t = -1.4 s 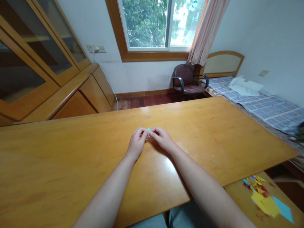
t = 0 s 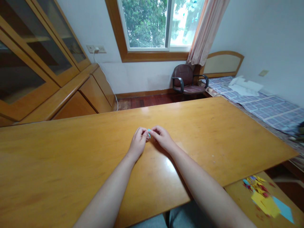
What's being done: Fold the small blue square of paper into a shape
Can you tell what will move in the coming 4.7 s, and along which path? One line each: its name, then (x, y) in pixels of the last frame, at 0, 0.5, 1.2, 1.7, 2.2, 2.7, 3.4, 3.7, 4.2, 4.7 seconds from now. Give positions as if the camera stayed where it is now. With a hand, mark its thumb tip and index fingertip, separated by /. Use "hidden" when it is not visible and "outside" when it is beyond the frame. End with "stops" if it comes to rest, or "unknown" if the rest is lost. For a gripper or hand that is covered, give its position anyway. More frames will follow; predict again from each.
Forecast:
right hand: (150, 132)/(151, 134) (150, 131)/(151, 132) (152, 130)/(152, 131) (153, 130)/(152, 131) (154, 128)/(154, 129) (153, 130)/(153, 132) (152, 131)/(151, 132) (151, 132)/(150, 130) (153, 130)/(153, 129) (153, 129)/(153, 129)

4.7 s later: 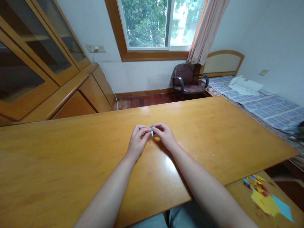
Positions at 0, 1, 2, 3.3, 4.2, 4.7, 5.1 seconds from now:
left hand: (149, 133)/(152, 132) (150, 134)/(152, 133) (150, 135)/(150, 134) (148, 131)/(146, 130) stops

